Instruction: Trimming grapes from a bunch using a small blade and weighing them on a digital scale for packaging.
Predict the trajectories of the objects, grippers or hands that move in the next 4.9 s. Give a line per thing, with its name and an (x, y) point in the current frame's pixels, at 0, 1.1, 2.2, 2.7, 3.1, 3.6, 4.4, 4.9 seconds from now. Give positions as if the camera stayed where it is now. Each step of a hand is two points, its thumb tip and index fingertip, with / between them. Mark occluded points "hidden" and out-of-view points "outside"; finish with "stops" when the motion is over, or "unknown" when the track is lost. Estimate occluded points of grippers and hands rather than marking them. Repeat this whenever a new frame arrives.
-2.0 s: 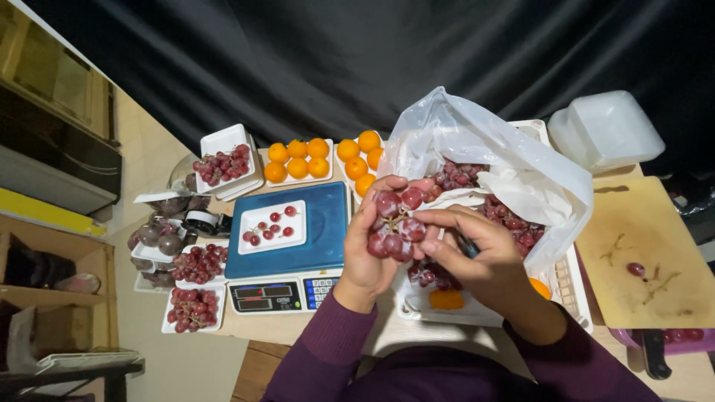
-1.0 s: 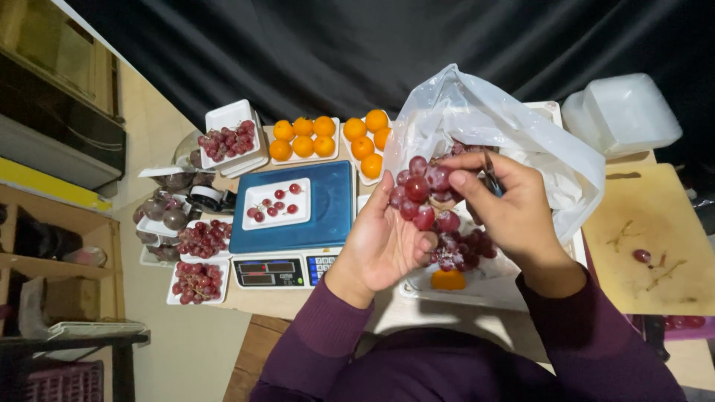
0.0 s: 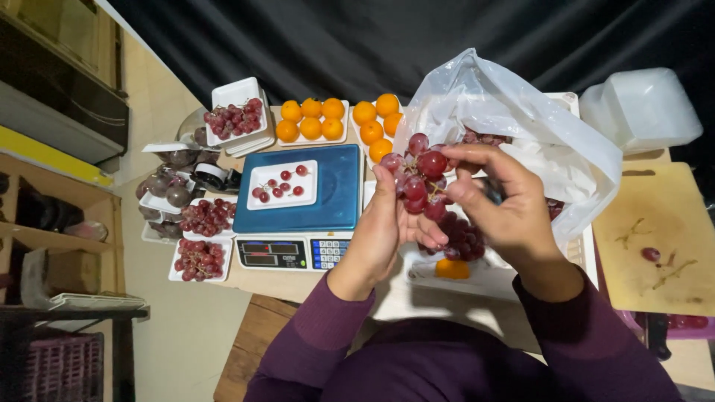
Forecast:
blue utility knife: (492, 192) (506, 180) (479, 201) (553, 262) (604, 317) (628, 301) (591, 313) (587, 313)
small red grape cluster: (419, 176) (434, 156) (440, 169) (374, 206) (296, 175) (287, 185) stops
long red grape bunch: (456, 241) (456, 241) (456, 241) (456, 241) (456, 241) (456, 241) (452, 223) (456, 217)
left hand: (373, 168)/(442, 191) (409, 174)/(405, 134) (435, 183)/(414, 143) (366, 209)/(366, 192) (302, 171)/(296, 171) (342, 178)/(339, 157) (450, 202)/(450, 204) (472, 209)/(469, 209)
right hand: (449, 182)/(448, 151) (474, 156)/(483, 143) (470, 163)/(453, 144) (531, 224)/(529, 212) (601, 260)/(606, 251) (620, 267)/(625, 264) (571, 289)/(573, 280) (567, 285)/(569, 280)

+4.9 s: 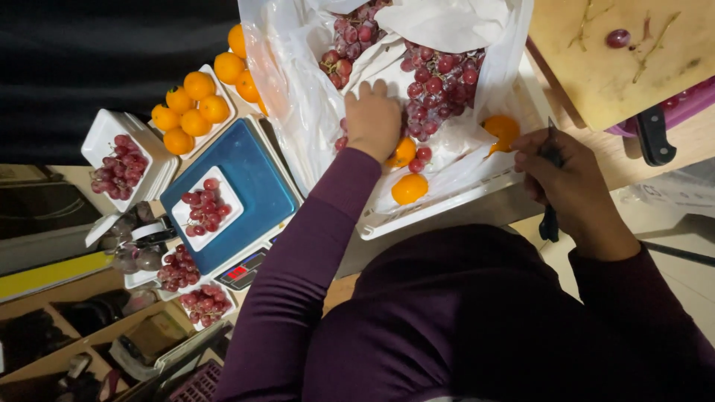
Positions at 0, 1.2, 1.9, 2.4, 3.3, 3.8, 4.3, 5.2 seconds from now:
blue utility knife: (551, 179) (540, 170) (511, 155) (421, 146) (367, 168) (540, 172) (592, 160) (584, 169)
tiny sprig of red grapes: (420, 159) hidden (418, 135) (375, 147) (306, 169) (158, 219) (181, 215) (184, 219)
long red grape bunch: (385, 125) (369, 109) (369, 109) (369, 109) (369, 109) (369, 109) (369, 109) (386, 94)
left hand: (392, 109)/(392, 108) (409, 154)/(415, 146) (414, 134)/(415, 117) (366, 152)/(355, 124) (307, 180)/(303, 156) (172, 215)/(159, 214) (173, 207)/(171, 198) (374, 89)/(380, 72)
right hand: (518, 157)/(518, 150) (506, 155)/(508, 145) (472, 138)/(473, 135) (377, 132)/(379, 130) (321, 161)/(329, 166) (513, 112)/(503, 109) (597, 129)/(563, 105) (565, 129)/(567, 126)

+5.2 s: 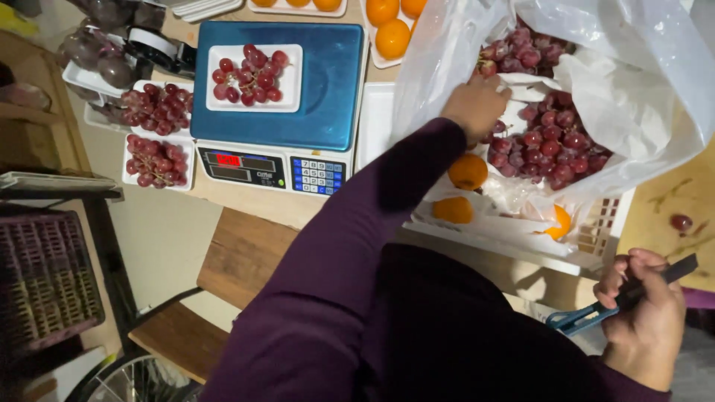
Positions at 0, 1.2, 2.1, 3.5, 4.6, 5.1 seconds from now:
blue utility knife: (623, 297) (592, 277) (595, 278) (508, 204) (515, 215) (522, 217)
long red grape bunch: (492, 121) (489, 118) (474, 123) (465, 112) stops
left hand: (490, 110)/(505, 101) (490, 119)/(497, 94) (470, 120)/(478, 104) (468, 118)/(462, 119) (461, 121)/(458, 113) (462, 124)/(459, 116)
right hand: (632, 260)/(637, 259) (599, 240)/(602, 236) (593, 239)/(614, 248) (464, 169)/(471, 152) (466, 161)/(470, 147) (470, 162)/(475, 148)

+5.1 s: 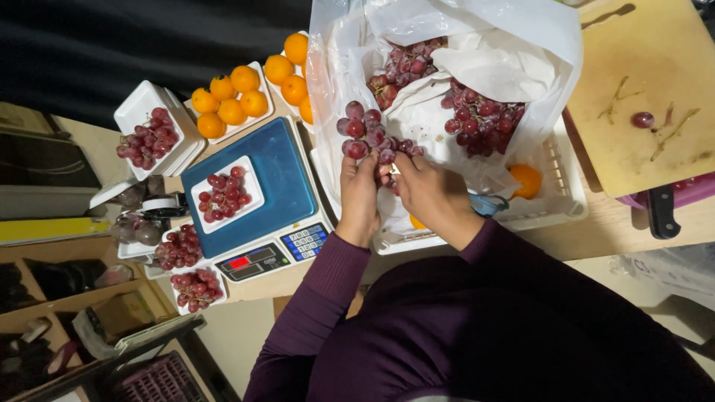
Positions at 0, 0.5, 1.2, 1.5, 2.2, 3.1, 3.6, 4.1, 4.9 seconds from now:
blue utility knife: (469, 199) (470, 199) (429, 213) (405, 197) (404, 203) (466, 179) (526, 195) (530, 202) (485, 180)
long red grape bunch: (375, 141) (372, 140) (349, 156) (342, 157) (350, 153) (378, 123) (414, 133) (425, 125) (419, 171)
left hand: (374, 152)/(371, 147) (369, 149)/(365, 144) (345, 160)/(340, 161) (343, 157)/(339, 162) (351, 154)/(344, 156) (375, 124)/(371, 117) (374, 127)/(384, 118) (393, 143)/(398, 143) (392, 180)/(401, 174)
right hand: (399, 178)/(397, 165) (401, 182)/(404, 163) (395, 194)/(399, 170) (390, 180)/(386, 161) (384, 182)/(378, 170) (448, 164)/(440, 144) (512, 173)/(509, 157) (518, 182)/(516, 165) (455, 165)/(458, 156)

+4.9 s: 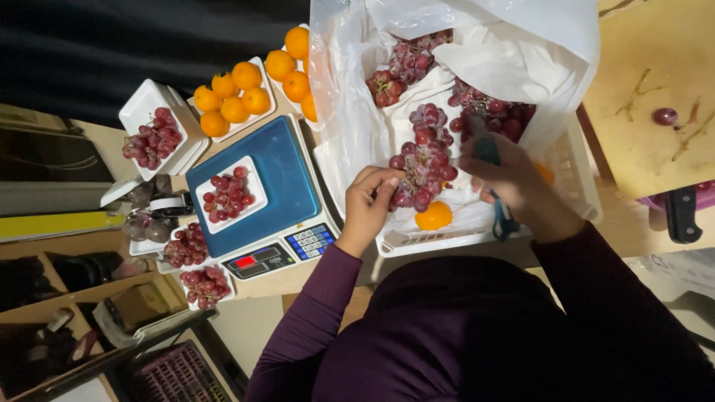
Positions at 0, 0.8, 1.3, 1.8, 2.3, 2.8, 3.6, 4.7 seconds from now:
blue utility knife: (492, 179) (476, 176) (464, 193) (502, 207) (453, 217) (448, 224) (445, 202) (421, 235)
long red grape bunch: (422, 170) (433, 174) (428, 176) (409, 182) (393, 205) (395, 208) (400, 199) (390, 208)
left hand: (394, 178)/(403, 173) (411, 186)/(412, 184) (410, 175)/(439, 190) (402, 182)/(415, 182) (378, 198)/(399, 209) (380, 214)/(398, 212) (392, 200)/(405, 203) (370, 214)/(378, 229)
right hand: (460, 163)/(464, 153) (443, 166)/(451, 151) (428, 194)/(439, 169) (474, 208)/(464, 189) (443, 218)/(432, 197) (434, 222)/(426, 201) (421, 223)/(426, 183) (408, 230)/(396, 207)

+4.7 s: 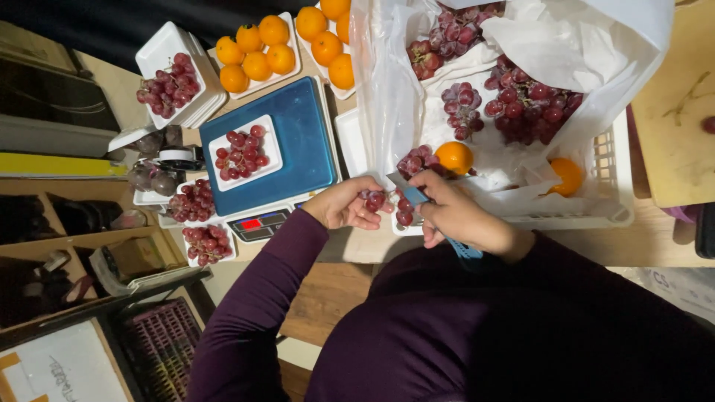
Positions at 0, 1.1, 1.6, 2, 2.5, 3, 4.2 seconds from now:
blue utility knife: (433, 214) (417, 231) (418, 235) (465, 222) (445, 189) (477, 161) (467, 180)
long red grape bunch: (404, 184) (407, 180) (406, 184) (411, 187) (412, 190) (437, 176) (432, 185)
left hand: (383, 188)/(390, 205) (381, 186)/(386, 201) (385, 189)/(382, 204) (388, 196)/(389, 202) (400, 213)/(395, 203) (441, 205)/(428, 197) (418, 193)/(416, 187)
right hand: (421, 208)/(411, 184) (402, 218)/(403, 192) (403, 220)/(401, 194) (452, 200)/(456, 168) (408, 174)/(417, 164) (440, 159)/(446, 144) (446, 184)/(426, 171)

